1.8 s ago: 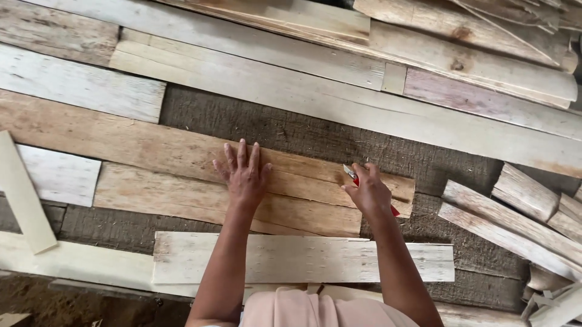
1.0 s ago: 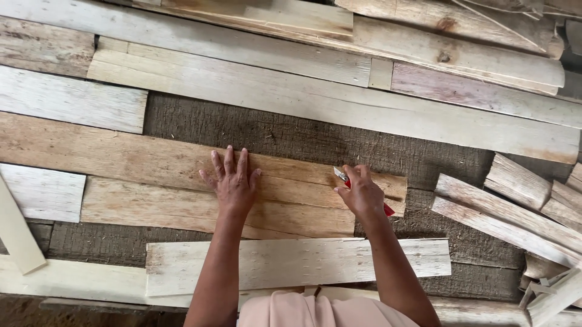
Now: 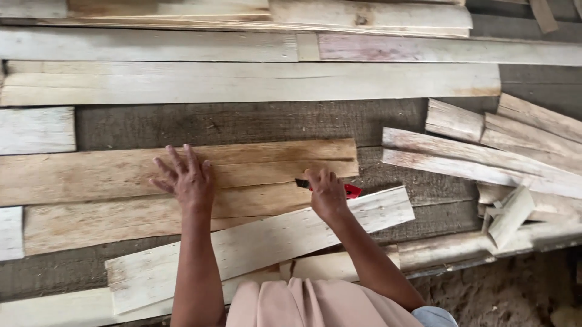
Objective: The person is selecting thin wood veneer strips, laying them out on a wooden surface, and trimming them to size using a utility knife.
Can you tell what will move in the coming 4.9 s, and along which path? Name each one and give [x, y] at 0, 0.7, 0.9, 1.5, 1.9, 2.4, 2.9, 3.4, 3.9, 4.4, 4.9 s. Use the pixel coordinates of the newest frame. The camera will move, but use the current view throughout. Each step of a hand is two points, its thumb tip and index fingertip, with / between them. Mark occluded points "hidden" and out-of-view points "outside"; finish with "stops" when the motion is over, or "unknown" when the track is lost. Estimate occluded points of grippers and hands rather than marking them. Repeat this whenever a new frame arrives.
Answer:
long pale veneer strip with reddish-brown end: [496, 166] [496, 166] [503, 174] [494, 176] [478, 167] [445, 151] [409, 146] [356, 126] [321, 112] [377, 97] [377, 97]
left hand: [208, 164]/[187, 146] [347, 190]/[350, 176] [367, 193]/[368, 180] [376, 151]/[368, 151] [361, 142]/[354, 141] [324, 119]/[314, 117] [262, 131]/[259, 125] [309, 141]/[313, 138] [274, 144]/[299, 146] [462, 179]/[455, 176] [502, 172]/[493, 166]
right hand: [317, 193]/[310, 177] [410, 177]/[418, 180] [435, 168]/[427, 173] [411, 188]/[411, 190] [453, 196]/[455, 190] [478, 188]/[474, 191] [490, 175]/[489, 172] [396, 169]/[390, 160] [451, 187]/[451, 182] [491, 147]/[492, 138] [476, 121]/[482, 114]

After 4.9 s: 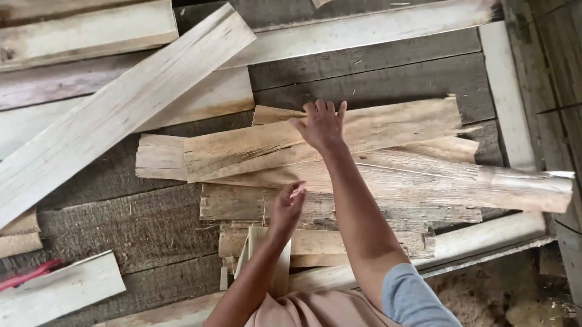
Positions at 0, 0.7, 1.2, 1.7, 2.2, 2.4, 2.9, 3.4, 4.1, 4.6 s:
bunch of tan veneer offcuts: [341, 154] [314, 164] [300, 189] [305, 220] [300, 223] [299, 224] [295, 227] [301, 234] [328, 220] [301, 255]
small pale rectangular veneer piece: [273, 262] [273, 262] [275, 247] [272, 262] [272, 262] [272, 262] [273, 264] [273, 272] [310, 248] [301, 269]
left hand: [306, 193]/[305, 183] [258, 229]/[259, 235] [281, 244]/[277, 243] [237, 239]/[231, 242] [249, 262]/[237, 261] [247, 259]/[244, 261] [267, 262]/[263, 255] [268, 257]/[258, 248] [292, 236]/[287, 229] [246, 231]/[248, 230]
right hand: [296, 122]/[308, 110] [293, 155]/[309, 143] [291, 182]/[296, 155] [290, 206]/[287, 180] [290, 182]/[307, 177] [292, 185]/[307, 174] [282, 185]/[301, 186] [281, 216]/[287, 196] [309, 209]/[306, 177] [257, 221]/[254, 210]

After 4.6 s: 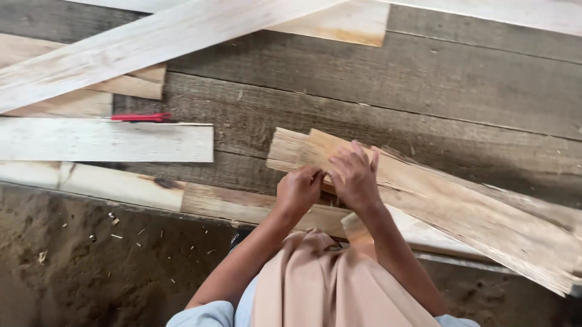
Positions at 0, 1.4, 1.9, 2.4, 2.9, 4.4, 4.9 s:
long pale veneer strip with reddish-brown end: [136, 45] [130, 82] [132, 37] [140, 63] [141, 35] [170, 42] [142, 30]
bunch of tan veneer offcuts: [432, 202] [283, 149] stops
left hand: [322, 175]/[321, 176] [83, 106]/[97, 114] [76, 61]/[83, 34] [138, 75]/[151, 75] [103, 62]/[123, 65] [120, 60]/[92, 45] [120, 58]/[87, 42]
right hand: [329, 173]/[330, 161] [185, 56]/[194, 47] [200, 37]/[209, 41] [177, 97]/[171, 93] [214, 60]/[213, 67] [232, 70]/[236, 80] [244, 72]/[245, 83]

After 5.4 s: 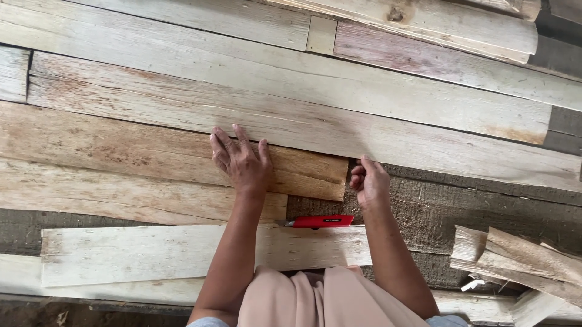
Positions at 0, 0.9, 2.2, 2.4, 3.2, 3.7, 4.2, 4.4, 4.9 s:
red utility knife: [320, 221] [320, 221] [305, 174] [233, 155] [210, 121] [200, 117] [219, 124] [265, 141] [324, 171]
long pale veneer strip with reddish-brown end: [296, 124] [289, 123] [334, 143] stops
left hand: [264, 141]/[235, 126] [265, 142]/[235, 127] [231, 145]/[214, 122] [215, 136]/[200, 114] [196, 116]/[171, 95] [196, 115]/[174, 95] [221, 128]/[196, 104] [217, 128]/[197, 101] [282, 160]/[284, 132]
right hand: [368, 156]/[364, 163] [341, 153]/[346, 145] [323, 186]/[331, 168] [265, 164]/[267, 136] [247, 154]/[246, 128] [231, 152]/[231, 125] [250, 155]/[256, 127] [291, 171]/[298, 140] [323, 188]/[337, 163]

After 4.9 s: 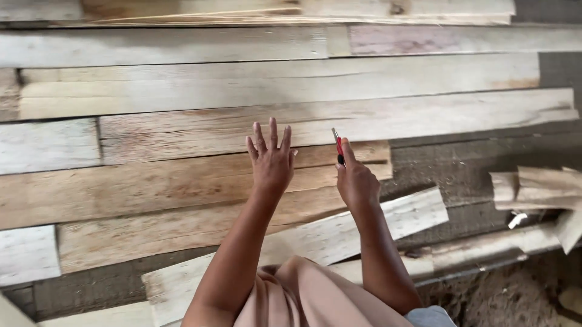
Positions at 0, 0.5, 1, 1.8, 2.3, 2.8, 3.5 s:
red utility knife: [340, 150] [379, 148] [415, 146] [414, 147] [403, 155] [401, 154] [330, 227]
left hand: [294, 153]/[289, 128] [311, 149]/[301, 128] [320, 157]/[309, 137] [325, 157]/[314, 138] [321, 177]/[308, 160] [319, 186]/[305, 169] [272, 224]/[277, 209]
right hand: [339, 167]/[344, 141] [379, 160]/[385, 137] [415, 162]/[424, 140] [414, 161]/[421, 139] [387, 172]/[399, 164] [388, 173]/[399, 162] [341, 233]/[331, 215]

